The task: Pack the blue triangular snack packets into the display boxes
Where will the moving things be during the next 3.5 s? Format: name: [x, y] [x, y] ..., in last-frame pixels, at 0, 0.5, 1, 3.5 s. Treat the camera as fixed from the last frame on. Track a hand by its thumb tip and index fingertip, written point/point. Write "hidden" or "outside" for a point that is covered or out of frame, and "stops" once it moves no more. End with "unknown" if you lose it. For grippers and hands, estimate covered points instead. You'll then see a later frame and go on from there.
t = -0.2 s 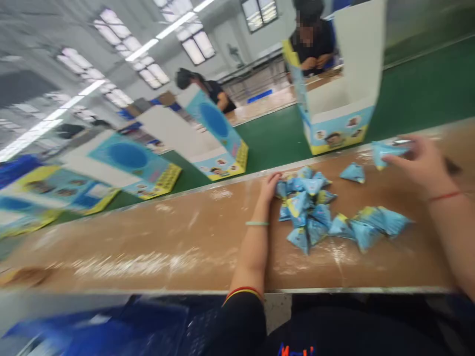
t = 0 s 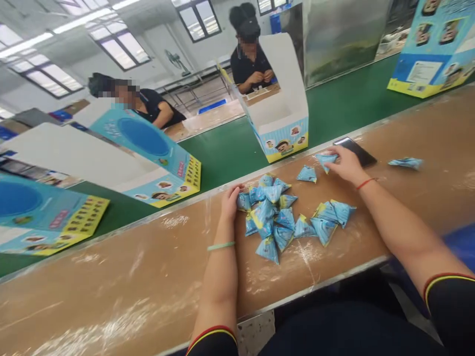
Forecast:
blue triangular snack packet: [325, 159] [303, 171] [333, 150] [330, 152]
blue triangular snack packet: [307, 174] [307, 174] [307, 174] [322, 158]
right hand: [325, 164]/[326, 151] [306, 174]/[305, 155] [333, 153]/[336, 132] [328, 152]/[328, 158]

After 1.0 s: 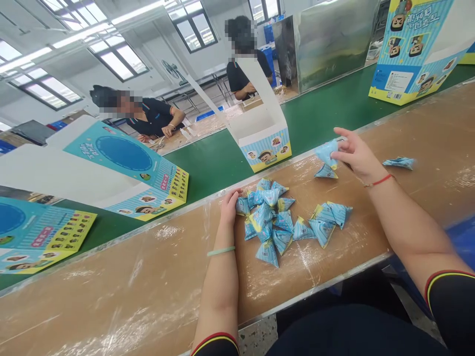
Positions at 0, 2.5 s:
blue triangular snack packet: [326, 172] [317, 161]
right hand: [327, 155]/[329, 135] [323, 155]/[324, 160]

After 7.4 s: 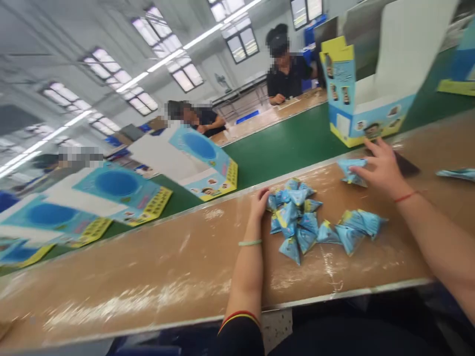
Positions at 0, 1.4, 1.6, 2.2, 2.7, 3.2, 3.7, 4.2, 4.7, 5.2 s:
blue triangular snack packet: [352, 168] [335, 179] [343, 169] [337, 90] hidden hidden hidden hidden hidden hidden
blue triangular snack packet: [355, 179] hidden hidden [338, 99] hidden hidden hidden hidden hidden hidden
blue triangular snack packet: [373, 223] [373, 223] [373, 223] [373, 223] [373, 223] [369, 225] [340, 185] [348, 183] [357, 174] [366, 172]
blue triangular snack packet: [354, 220] [354, 220] [354, 220] [354, 220] [354, 220] [354, 220] [327, 185] [332, 184] stops
right hand: [357, 155]/[356, 168] [331, 193]/[338, 184] [338, 172]/[346, 175] [334, 89]/[330, 102] [335, 156]/[336, 156] [355, 231]/[353, 216] [333, 187]/[330, 181] [347, 183]/[350, 180] [360, 176]/[359, 171] [361, 174]/[362, 162]

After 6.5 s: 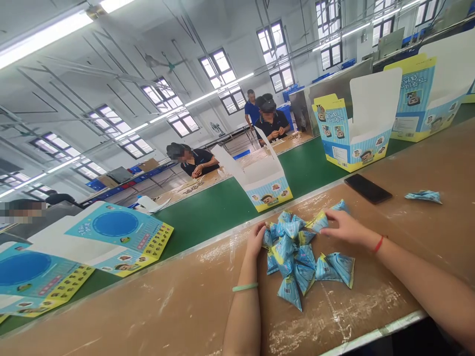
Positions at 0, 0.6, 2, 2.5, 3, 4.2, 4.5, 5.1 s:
blue triangular snack packet: [341, 208] [341, 208] [341, 208] [341, 208] [374, 186] [400, 121] hidden hidden
blue triangular snack packet: [319, 222] [334, 219] [357, 216] [373, 190] [371, 204] [370, 149] hidden hidden
blue triangular snack packet: [342, 268] [342, 268] [342, 268] [342, 268] [342, 268] [342, 268] [342, 268] [356, 215]
open blue and yellow display box: [265, 185] [265, 185] [252, 191] [264, 185] [251, 184] stops
open blue and yellow display box: [356, 133] [356, 133] [356, 133] [356, 133] [356, 133] [370, 138] [371, 130] [370, 128]
left hand: [265, 226]/[266, 224] [272, 223]/[272, 221] [274, 216]/[275, 208] [269, 190]/[258, 181] [316, 161]/[314, 152] [380, 179]/[381, 163] [373, 164]/[373, 150] [365, 164]/[358, 160]
right hand: [319, 232]/[321, 223] [336, 218]/[327, 216] [363, 205]/[361, 210] [386, 177]/[395, 186] [379, 190]/[384, 196] [409, 134]/[401, 126] [398, 156]/[389, 154] [411, 198]/[402, 190]

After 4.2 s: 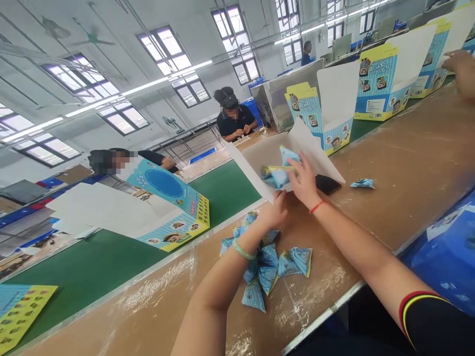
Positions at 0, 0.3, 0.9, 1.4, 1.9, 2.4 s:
blue triangular snack packet: [301, 260] [301, 260] [294, 227] [296, 214] [307, 200] hidden
open blue and yellow display box: [275, 168] [276, 159] [281, 152] stops
left hand: [284, 211]/[287, 192] [278, 195]/[280, 178] [266, 199]/[266, 191] [260, 213]/[259, 205] [286, 204]/[280, 197] [292, 200]/[288, 195]
right hand: [290, 174]/[288, 163] [293, 190]/[288, 186] [306, 230]/[303, 219] [311, 224]/[306, 207] [323, 202]/[313, 187] [312, 198]/[312, 191]

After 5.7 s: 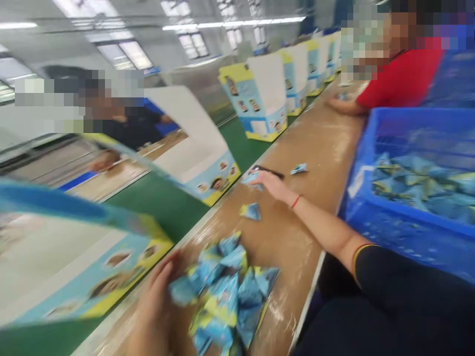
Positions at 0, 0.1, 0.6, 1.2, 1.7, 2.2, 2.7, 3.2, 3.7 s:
blue triangular snack packet: [251, 179] [247, 186] [241, 203] [277, 205] [230, 154] hidden hidden hidden hidden
blue triangular snack packet: [251, 211] [251, 211] [246, 213] [261, 207] hidden hidden hidden hidden hidden
bunch of blue triangular snack packets: hidden hidden hidden hidden hidden [262, 204] [270, 196] [304, 80] hidden
open blue and yellow display box: [200, 168] [200, 168] [200, 168] [204, 160] [211, 158] [215, 157] stops
right hand: [254, 173]/[244, 188] [245, 195]/[243, 196] [243, 215]/[240, 206] [285, 208]/[269, 213] [238, 187]/[229, 176] [266, 213]/[249, 200] [284, 211]/[273, 204] [304, 74]/[296, 72] [279, 94]/[274, 98]

